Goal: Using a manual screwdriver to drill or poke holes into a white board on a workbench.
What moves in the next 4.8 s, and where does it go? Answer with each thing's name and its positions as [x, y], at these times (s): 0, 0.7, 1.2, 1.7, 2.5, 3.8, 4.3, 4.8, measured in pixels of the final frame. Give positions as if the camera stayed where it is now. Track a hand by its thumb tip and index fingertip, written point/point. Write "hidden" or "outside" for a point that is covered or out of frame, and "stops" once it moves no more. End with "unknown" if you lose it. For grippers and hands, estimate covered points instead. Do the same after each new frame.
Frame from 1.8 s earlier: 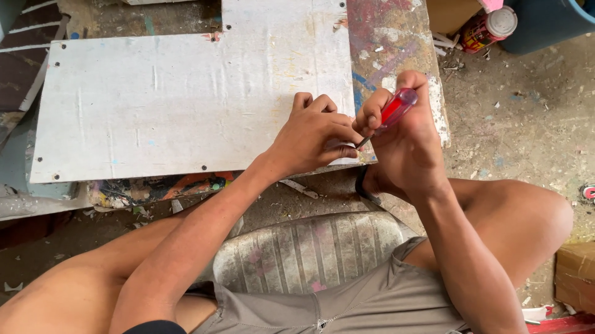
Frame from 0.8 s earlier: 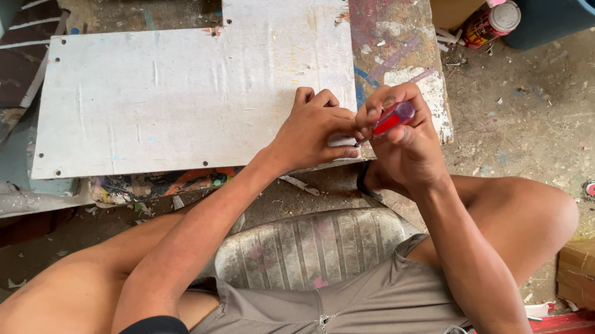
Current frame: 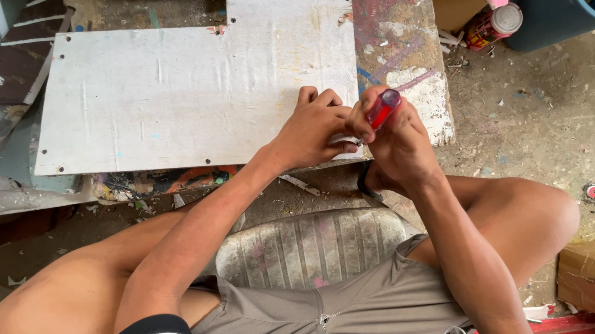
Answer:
red-handled screwdriver: [378, 114] [390, 108] [381, 106] [383, 103] [395, 99] [407, 131] [409, 131] [401, 126]
left hand: [360, 149]/[352, 141] [357, 148]/[346, 147] [363, 149]/[348, 150] [366, 145]/[342, 146] [367, 134]/[356, 141] [368, 142]/[370, 149] [371, 154]/[385, 142] [385, 144]/[396, 125]
right hand: [406, 102]/[366, 108] [418, 85]/[373, 122] [419, 89]/[364, 116] [375, 116]/[359, 85] [388, 104]/[380, 90] [374, 117]/[388, 121] [481, 83]/[444, 144] [367, 137]/[427, 129]

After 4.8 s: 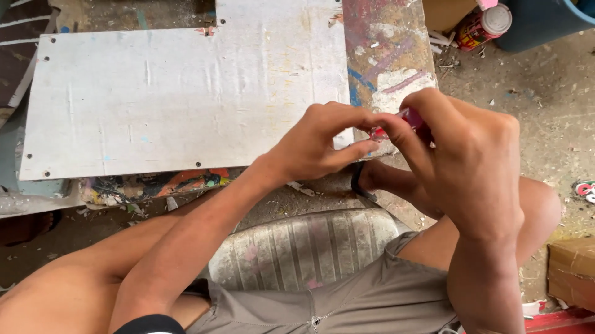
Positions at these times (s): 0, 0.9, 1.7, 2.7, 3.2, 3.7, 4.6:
red-handled screwdriver: [392, 127] [405, 119] [393, 119] [375, 130] [366, 134] [367, 126] [380, 119]
left hand: [377, 146]/[388, 126] [403, 143]/[376, 125] [389, 142]/[383, 130] [400, 161]/[352, 128] [349, 166]/[352, 138] [349, 166]/[347, 142] [353, 166]/[348, 144]
right hand: [358, 138]/[418, 130] [406, 117]/[424, 103] [392, 114]/[415, 119] [390, 140]/[432, 122] [403, 127]/[426, 151] [388, 122]/[400, 115] [394, 115]/[419, 113]

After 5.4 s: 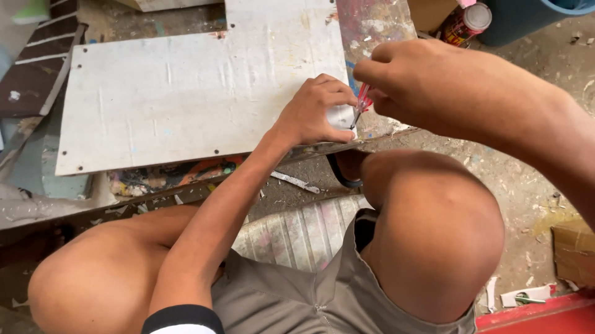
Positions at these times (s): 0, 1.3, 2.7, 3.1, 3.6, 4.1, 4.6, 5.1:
red-handled screwdriver: [363, 102] [383, 94] [375, 100] [378, 99] [383, 98] [376, 107] [389, 103] [375, 103]
left hand: [352, 137]/[355, 110] [379, 109]/[373, 92] [385, 108]/[398, 73] [368, 108]/[360, 100] [387, 113]/[382, 101] [372, 109]/[384, 98] [378, 109]/[365, 109] [384, 109]/[389, 96]
right hand: [384, 100]/[382, 89] [381, 114]/[369, 78] [393, 120]/[393, 105] [378, 131]/[405, 98] [372, 104]/[401, 93] [389, 118]/[402, 115] [377, 109]/[404, 88] [412, 111]/[398, 106]

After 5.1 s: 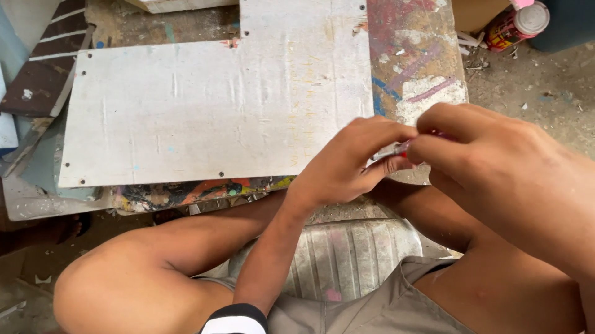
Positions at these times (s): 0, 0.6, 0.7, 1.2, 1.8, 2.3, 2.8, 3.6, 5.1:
red-handled screwdriver: [403, 149] [413, 143] [417, 135] [403, 147] [413, 145] [406, 150] [411, 144] [424, 130] [401, 114]
left hand: [414, 159]/[422, 147] [406, 152]/[422, 134] [407, 146]/[421, 136] [398, 155]/[391, 139] [402, 158]/[391, 146] [411, 153]/[390, 144] [405, 163]/[417, 150] [402, 152]/[402, 144] [398, 130]/[411, 112]
right hand: [448, 164]/[432, 156] [427, 157]/[441, 149] [392, 178]/[442, 160] [417, 162]/[430, 151] [415, 156]/[459, 156] [412, 174]/[412, 157] [390, 182]/[417, 167] [452, 153]/[418, 145] [428, 112]/[417, 95]

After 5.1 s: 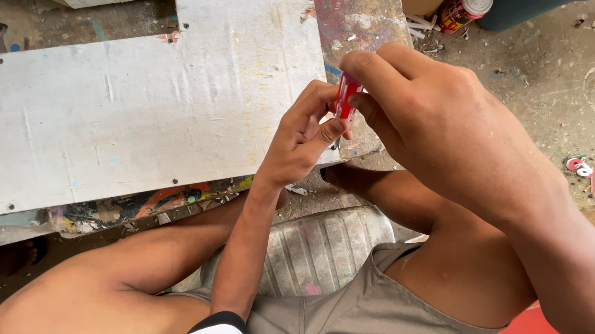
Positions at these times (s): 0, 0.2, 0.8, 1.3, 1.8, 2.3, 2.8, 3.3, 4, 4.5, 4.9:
red-handled screwdriver: [345, 102] [344, 104] [340, 117] [353, 124] [358, 115] [358, 133] [354, 141] [350, 138] [349, 136] [357, 127] [362, 132]
left hand: [345, 120]/[357, 100] [341, 122]/[358, 102] [339, 135]/[353, 119] [339, 138]/[359, 126] [350, 149]/[359, 121] [351, 141]/[339, 133] [359, 146]/[354, 137] [353, 149]/[364, 138] [344, 129]/[321, 147] [353, 149]/[345, 144] [353, 142]/[333, 144]
right hand: [370, 99]/[356, 81] [365, 102]/[363, 91] [350, 128]/[372, 117] [331, 132]/[385, 124] [341, 171]/[353, 151] [354, 130]/[398, 133] [350, 167]/[324, 135] [383, 149]/[389, 148] [337, 137]/[370, 136] [375, 164]/[363, 154] [361, 121]/[408, 137]

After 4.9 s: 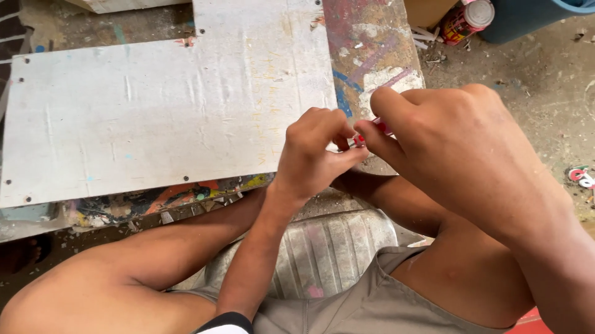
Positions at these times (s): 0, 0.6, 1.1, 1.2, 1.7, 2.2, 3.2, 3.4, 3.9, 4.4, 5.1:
red-handled screwdriver: [370, 132] [366, 127] [376, 123] [374, 124] [369, 133] [355, 133] [373, 124] [364, 130] [379, 116] [362, 129] [471, 99]
left hand: [360, 142]/[342, 143] [350, 153]/[354, 152] [362, 155]/[352, 149] [361, 153]/[341, 144] [351, 148]/[353, 150] [358, 150]/[337, 145] [349, 149]/[349, 150] [351, 151]/[344, 150] [360, 147]/[343, 143] [339, 155]/[350, 147] [346, 156]/[325, 152]
right hand: [370, 121]/[414, 136] [367, 135]/[395, 116] [357, 140]/[392, 95] [375, 108]/[421, 113] [402, 134]/[378, 125] [392, 131]/[391, 142] [371, 130]/[398, 120] [375, 138]/[390, 137] [376, 122]/[413, 115] [358, 164]/[394, 160] [493, 103]/[488, 115]

